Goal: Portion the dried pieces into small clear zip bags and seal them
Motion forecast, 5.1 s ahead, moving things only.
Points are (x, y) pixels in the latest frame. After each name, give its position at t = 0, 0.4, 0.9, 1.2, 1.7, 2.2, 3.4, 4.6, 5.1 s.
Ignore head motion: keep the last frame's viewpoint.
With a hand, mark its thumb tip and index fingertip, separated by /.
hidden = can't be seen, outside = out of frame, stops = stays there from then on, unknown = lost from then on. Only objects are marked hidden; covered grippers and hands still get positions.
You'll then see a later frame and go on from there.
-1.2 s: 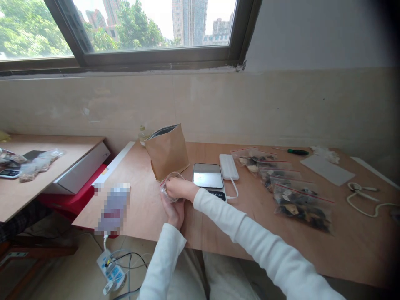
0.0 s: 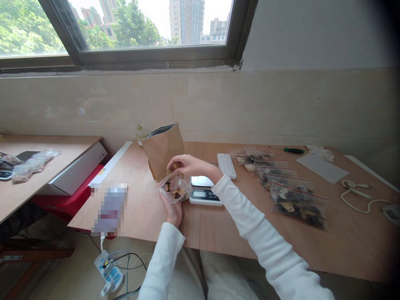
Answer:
brown kraft paper pouch: (165, 151) (165, 151) (165, 151) (165, 151) (165, 151) (165, 157) stops
handful of dried brown pieces: (176, 167) (170, 122) (162, 148) (165, 125) (157, 120) hidden hidden hidden hidden
right hand: (176, 173)/(168, 171) (166, 125)/(162, 119) (165, 144)/(156, 145) (164, 126)/(156, 124) (157, 123)/(150, 122) (162, 136)/(156, 138) (163, 140)/(157, 140) (169, 123)/(165, 126) (170, 133)/(165, 137)

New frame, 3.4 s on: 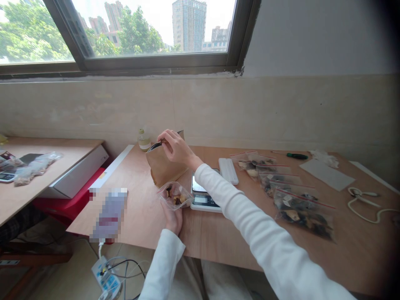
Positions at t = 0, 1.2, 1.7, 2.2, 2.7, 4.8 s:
left hand: (166, 192)/(171, 185) (166, 192)/(171, 186) (165, 192)/(171, 185) (164, 192)/(170, 185) (166, 192)/(169, 185) (161, 195)/(158, 186)
right hand: (164, 145)/(159, 145) (171, 128)/(167, 130) (172, 138)/(167, 142) (174, 139)/(166, 141) (171, 150)/(163, 152) (180, 207)/(173, 201)

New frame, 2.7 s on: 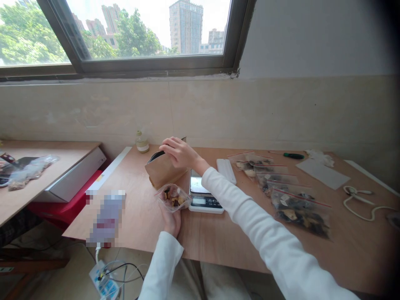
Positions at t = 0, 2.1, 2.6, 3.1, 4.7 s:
clear zip bag of dried pieces: (173, 198) (175, 203) (177, 206) stops
brown kraft paper pouch: (166, 168) (164, 160) stops
pinch of dried brown pieces: hidden hidden (178, 206) (183, 180) (166, 135)
left hand: (164, 194)/(168, 187) (159, 197)/(156, 188) (161, 199)/(171, 191) stops
right hand: (168, 152)/(161, 154) (179, 208)/(171, 203) (180, 206)/(176, 209) (180, 188)/(179, 185) (162, 137)/(159, 138)

